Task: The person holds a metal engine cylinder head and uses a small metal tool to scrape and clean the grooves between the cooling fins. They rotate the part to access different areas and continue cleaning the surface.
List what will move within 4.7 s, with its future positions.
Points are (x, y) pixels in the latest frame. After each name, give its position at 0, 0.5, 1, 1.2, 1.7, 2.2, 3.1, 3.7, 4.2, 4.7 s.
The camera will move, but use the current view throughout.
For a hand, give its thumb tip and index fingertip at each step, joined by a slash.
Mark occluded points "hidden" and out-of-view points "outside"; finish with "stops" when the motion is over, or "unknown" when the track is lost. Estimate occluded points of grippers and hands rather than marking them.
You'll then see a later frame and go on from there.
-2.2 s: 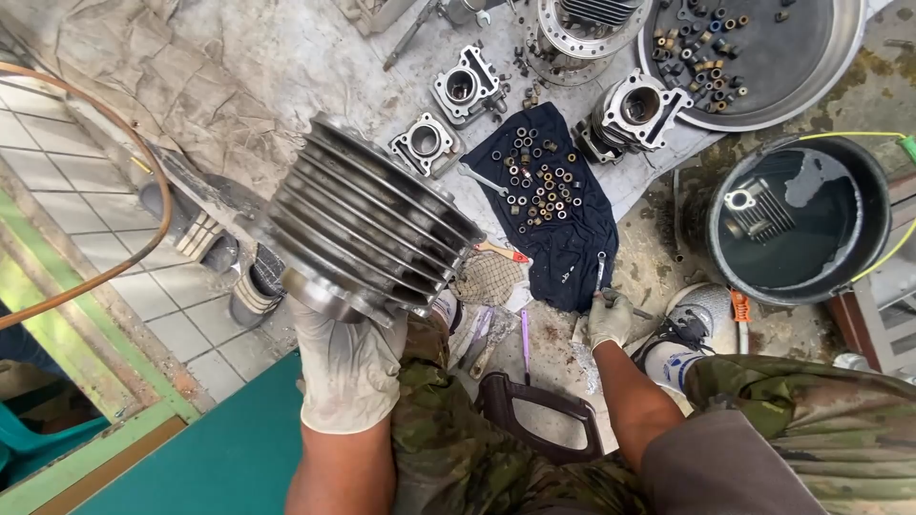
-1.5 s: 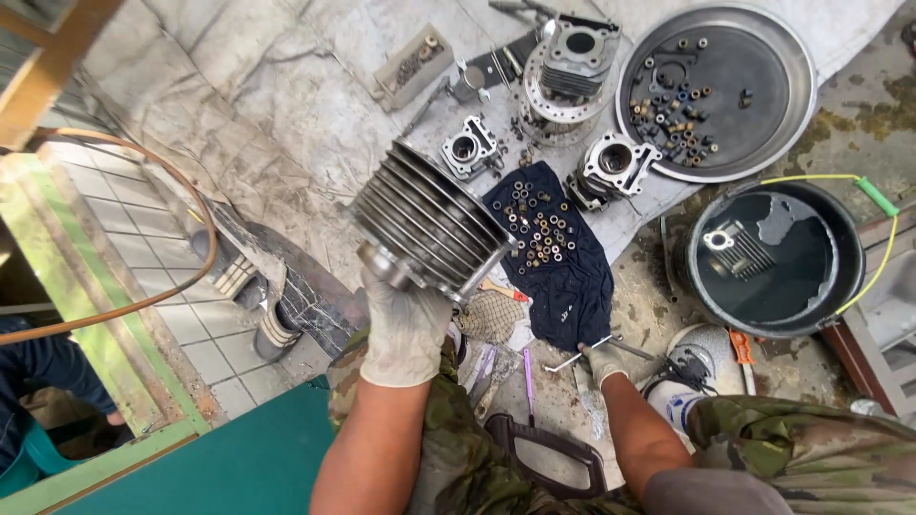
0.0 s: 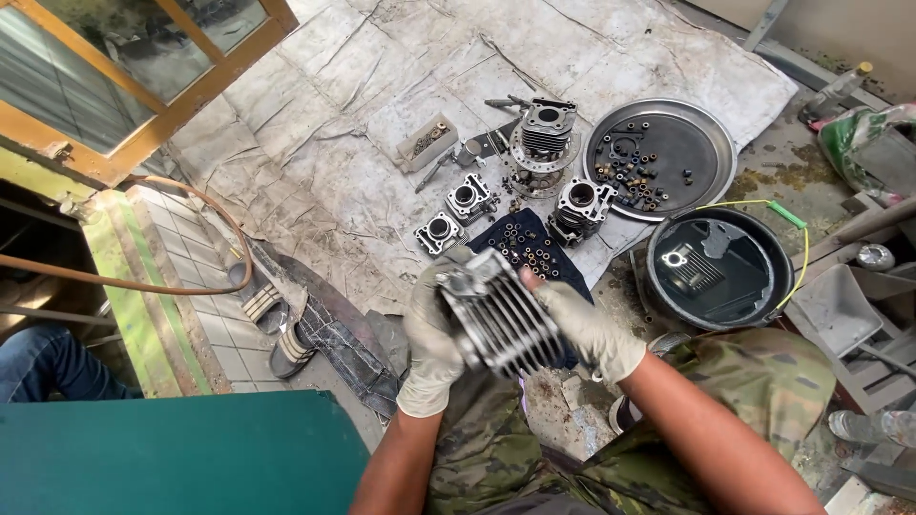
finned metal engine cylinder: (501, 315) (510, 307) (474, 285) (477, 287) (474, 295) stops
silver offset ring wrench: (551, 296) (544, 259) (528, 272) (530, 265) (516, 264) (567, 253) (554, 312) (556, 274) (560, 267) (563, 306)
left hand: (465, 279)/(469, 265) (521, 342)/(483, 273) (461, 280)/(433, 289) (485, 301)/(445, 291) (496, 347)/(426, 262) (465, 299)/(430, 267) (511, 334)/(433, 283) (503, 332)/(431, 288) (512, 337)/(452, 275) (490, 340)/(437, 279)
right hand: (516, 271)/(507, 304) (542, 262)/(532, 252) (499, 281)/(503, 249) (502, 275)/(503, 244) (495, 279)/(492, 246) (550, 256)/(545, 246) (545, 316)/(495, 295) (542, 279)/(497, 270) (511, 289)/(529, 275) (524, 308)/(514, 290)

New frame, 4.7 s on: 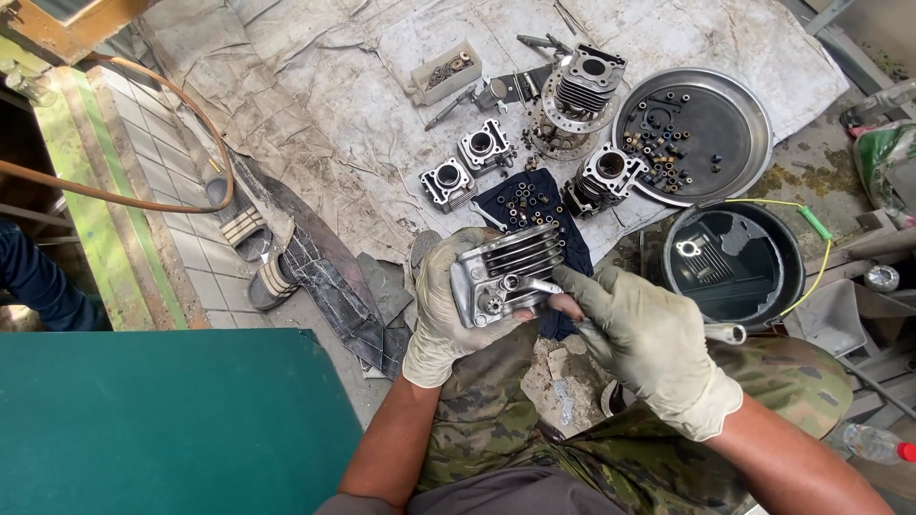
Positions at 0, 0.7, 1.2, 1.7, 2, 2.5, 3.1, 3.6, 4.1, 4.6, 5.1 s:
silver offset ring wrench: (608, 305) (604, 323) (593, 306) (594, 324) (586, 321) (585, 308) (577, 301) (575, 295) (577, 294) (586, 286) (583, 301)
left hand: (517, 328)/(465, 249) (494, 286)/(480, 249) (497, 279)/(479, 238) (521, 285)/(497, 253) (498, 386)/(456, 264) (525, 298)/(466, 240) (482, 267)/(473, 240) (455, 322)/(453, 229) (439, 287)/(458, 234) stops
right hand: (566, 301)/(556, 278) (547, 321)/(538, 295) (538, 311)/(531, 284) (563, 325)/(542, 293) (562, 323)/(533, 287) (555, 317)/(529, 272) (560, 314)/(534, 263) (570, 312)/(553, 273) (575, 314)/(555, 274) (592, 297)/(570, 275) (585, 324)/(561, 282)

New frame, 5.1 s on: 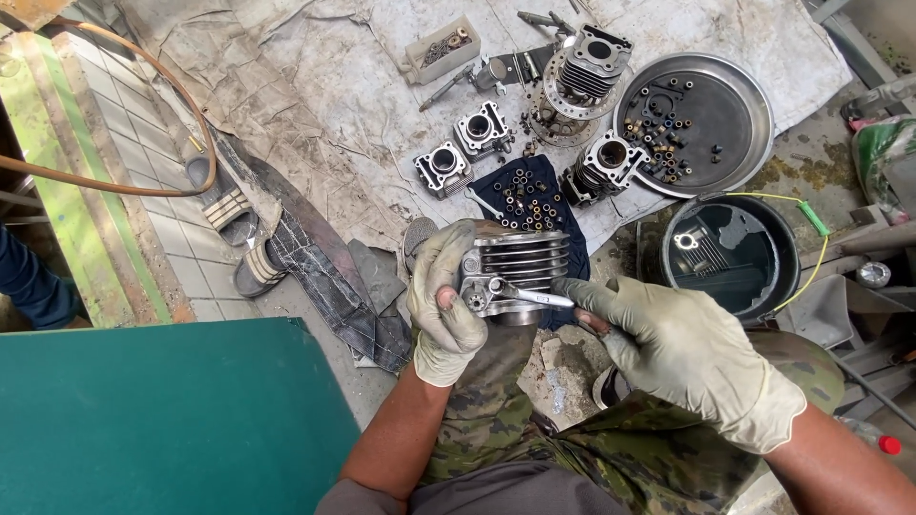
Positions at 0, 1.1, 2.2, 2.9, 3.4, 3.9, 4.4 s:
finned metal engine cylinder: (515, 276) (514, 271) (517, 278) (515, 255) (499, 276) (496, 257) (497, 264)
silver offset ring wrench: (588, 306) (591, 294) (592, 311) (590, 268) (576, 288) (590, 351) (564, 272)
left hand: (445, 294)/(467, 232) (450, 301)/(467, 236) (455, 304)/(473, 242) (455, 280)/(466, 221) (522, 346)/(448, 226) (531, 286)/(445, 224) (535, 291)/(443, 243)
right hand: (589, 330)/(566, 285) (594, 320)/(564, 268) (608, 336)/(570, 281) (633, 298)/(570, 240) (601, 316)/(557, 265) (623, 389)/(577, 328) (558, 292)/(527, 301)

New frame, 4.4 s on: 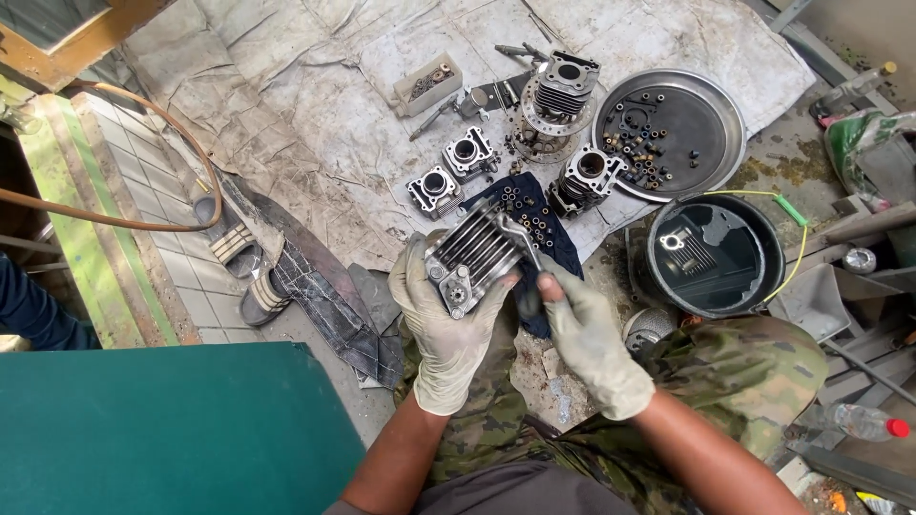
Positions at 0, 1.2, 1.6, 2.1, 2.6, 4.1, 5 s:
finned metal engine cylinder: (475, 259) (463, 263) (430, 263) (432, 263) (433, 258) (422, 261) (440, 255)
silver offset ring wrench: (538, 263) (549, 253) (566, 324) (558, 310) (556, 294) (567, 266) (564, 296)
left hand: (513, 282)/(424, 243) (505, 307)/(455, 204) (478, 306)/(396, 202) (480, 306)/(402, 210) (493, 283)/(393, 205) (464, 300)/(390, 206) (487, 284)/(403, 201)
right hand: (534, 281)/(507, 293) (560, 271)/(543, 240) (571, 337)/(548, 314) (566, 327)/(538, 300) (554, 314)/(539, 278) (561, 281)/(544, 246) (547, 319)/(548, 263)

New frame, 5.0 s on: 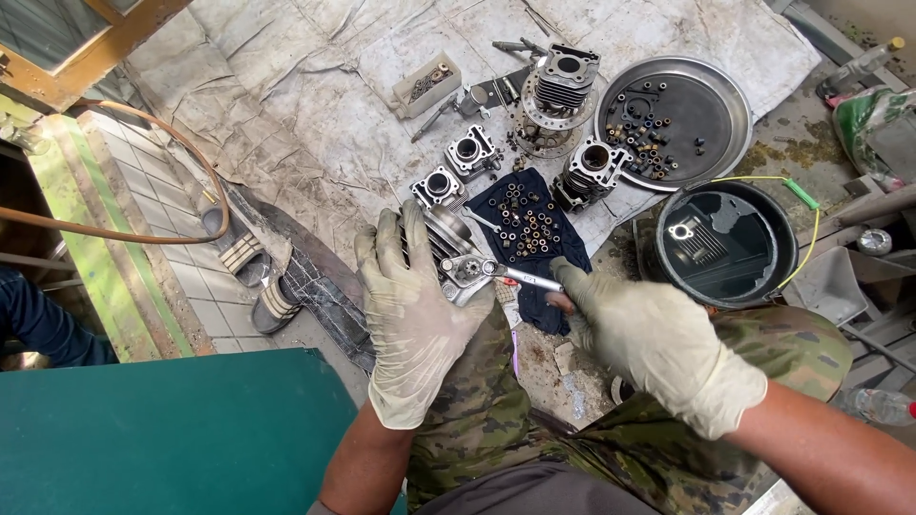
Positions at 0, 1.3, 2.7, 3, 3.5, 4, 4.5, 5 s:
finned metal engine cylinder: (448, 256) (500, 234) (503, 238) (511, 239) (498, 263) (500, 252) (494, 256) (494, 242)
silver offset ring wrench: (575, 292) (541, 274) (551, 294) (541, 308) (598, 283) (579, 285) (584, 292) (584, 259)
left hand: (497, 283)/(409, 204) (529, 277)/(471, 188) (522, 305)/(445, 225) (482, 234)/(480, 228) (467, 245)/(475, 233) (493, 260)/(490, 235) (495, 263)/(483, 231) (464, 226)/(473, 235)
right hand: (558, 316)/(558, 259) (523, 274)/(529, 251) (530, 290)/(534, 278) (521, 300)/(522, 293) (598, 299)/(579, 262) (577, 305)/(553, 257) (555, 302)/(539, 250) (563, 275)/(534, 233)

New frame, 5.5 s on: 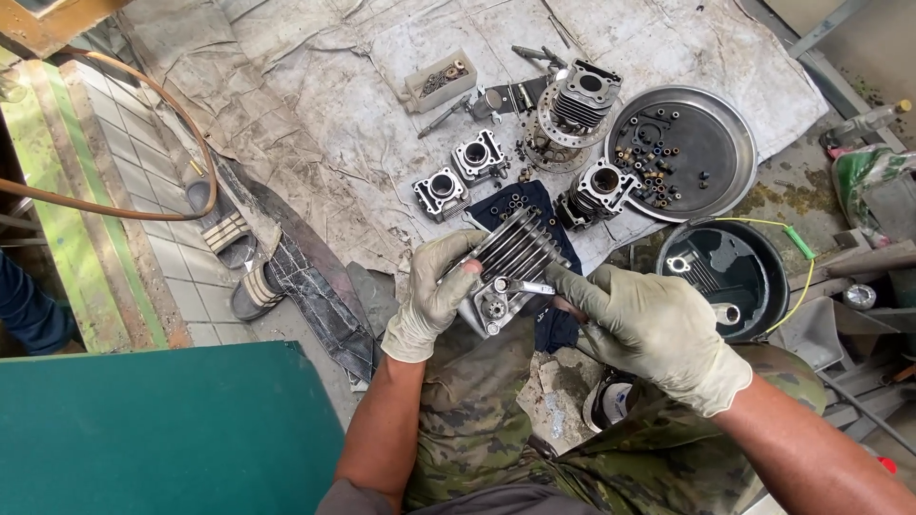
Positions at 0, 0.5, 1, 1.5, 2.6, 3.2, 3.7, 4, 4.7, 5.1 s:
finned metal engine cylinder: (508, 269) (498, 298) (499, 299) (508, 296) (500, 291) (499, 299) (513, 318) (517, 320) (501, 321) (502, 326)
silver offset ring wrench: (598, 298) (584, 285) (598, 325) (605, 344) (589, 296) (580, 284) (606, 320) (617, 317) (595, 343) (597, 347)
left hand: (476, 262)/(487, 238) (487, 278)/(509, 262) (470, 283)/(491, 258) (491, 277)/(510, 256) (479, 266)/(506, 247) (477, 276)/(504, 264) (502, 292)/(522, 276) (509, 293)/(527, 276) (484, 287)/(506, 274) (483, 291)/(501, 280)
right hand: (588, 301)/(544, 266) (583, 303)/(544, 264) (578, 337)/(548, 291) (590, 348)/(555, 301) (592, 312)/(551, 268) (570, 295)/(543, 261) (590, 339)/(569, 287) (587, 343)/(568, 299) (567, 355)/(552, 309) (562, 354)/(587, 349)

